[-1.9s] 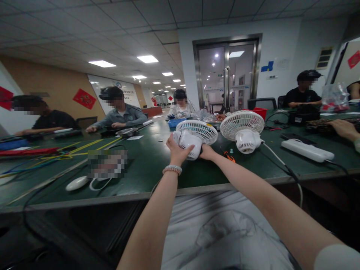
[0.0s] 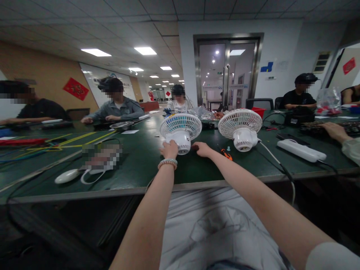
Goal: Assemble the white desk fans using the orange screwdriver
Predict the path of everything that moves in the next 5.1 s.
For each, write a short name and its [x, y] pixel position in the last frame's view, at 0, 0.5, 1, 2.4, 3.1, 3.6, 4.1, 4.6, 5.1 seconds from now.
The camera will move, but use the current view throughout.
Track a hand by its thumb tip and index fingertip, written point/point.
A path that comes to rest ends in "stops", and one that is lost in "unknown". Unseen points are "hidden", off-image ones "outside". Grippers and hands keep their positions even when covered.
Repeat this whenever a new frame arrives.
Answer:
white desk fan: [241, 129] [241, 129] [241, 129] [237, 126] [234, 122] [235, 125] [236, 128] [236, 126] [235, 125]
left hand: [172, 141]/[169, 142] [188, 142]/[167, 134] [187, 144]/[171, 132] [225, 150]/[223, 146] [224, 146]/[224, 147] stops
right hand: [199, 153]/[191, 148] [199, 153]/[190, 148] [195, 150]/[191, 148] [236, 143]/[233, 138] [226, 124]/[229, 126] [238, 143]/[235, 134] [239, 149]/[236, 136] stops

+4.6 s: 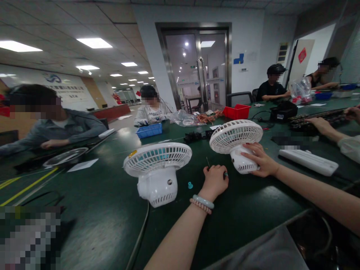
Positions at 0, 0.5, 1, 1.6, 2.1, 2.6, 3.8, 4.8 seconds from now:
small teal knob: [226, 174] [226, 173] [224, 172] [222, 166] [214, 161] [225, 161] hidden hidden
left hand: [227, 175]/[227, 174] [227, 175]/[228, 174] [225, 175]/[226, 174] [225, 168]/[224, 166] [217, 163]/[216, 163] [226, 165]/[226, 162] [225, 164]/[225, 162] [225, 163]/[227, 158]
right hand: [250, 172]/[241, 155] [250, 172]/[241, 155] [250, 172]/[242, 156] [251, 171]/[245, 156] [252, 169]/[246, 151] [250, 168]/[246, 147] [237, 149]/[229, 142] [236, 149]/[240, 154]

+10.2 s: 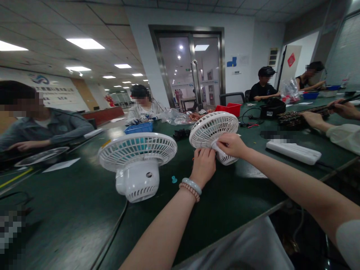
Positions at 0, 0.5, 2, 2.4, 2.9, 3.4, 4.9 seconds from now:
left hand: [214, 158]/[215, 155] [213, 157]/[214, 155] [209, 170]/[213, 167] [210, 166]/[210, 168] [207, 161]/[209, 160] [210, 157]/[211, 155] [211, 156]/[212, 155]
right hand: [217, 144]/[222, 149] [218, 155]/[214, 152] [215, 155]/[216, 154] stops

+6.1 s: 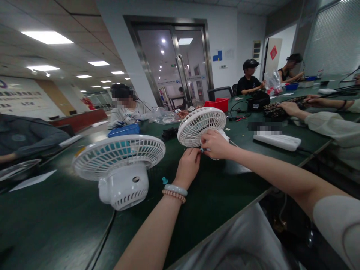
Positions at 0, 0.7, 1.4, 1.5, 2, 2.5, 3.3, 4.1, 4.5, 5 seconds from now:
left hand: [199, 156]/[202, 153] [200, 153]/[202, 151] [201, 153]/[202, 151] [200, 154]/[202, 151] [200, 154]/[202, 152] [200, 156]/[204, 155] [183, 164]/[184, 161] [176, 164]/[174, 159] [178, 166]/[178, 161] [179, 165]/[179, 161]

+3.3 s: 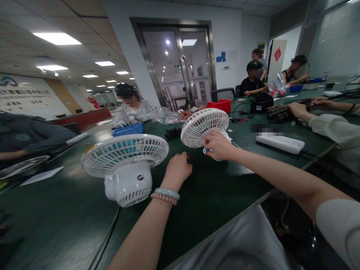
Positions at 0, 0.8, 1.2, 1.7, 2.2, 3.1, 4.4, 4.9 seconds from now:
left hand: [186, 164]/[187, 160] [180, 164]/[177, 159] [182, 165]/[181, 161] [183, 165]/[182, 161] [183, 163]/[182, 160] [182, 163]/[182, 160] [177, 157]/[172, 163] [163, 164]/[167, 163]

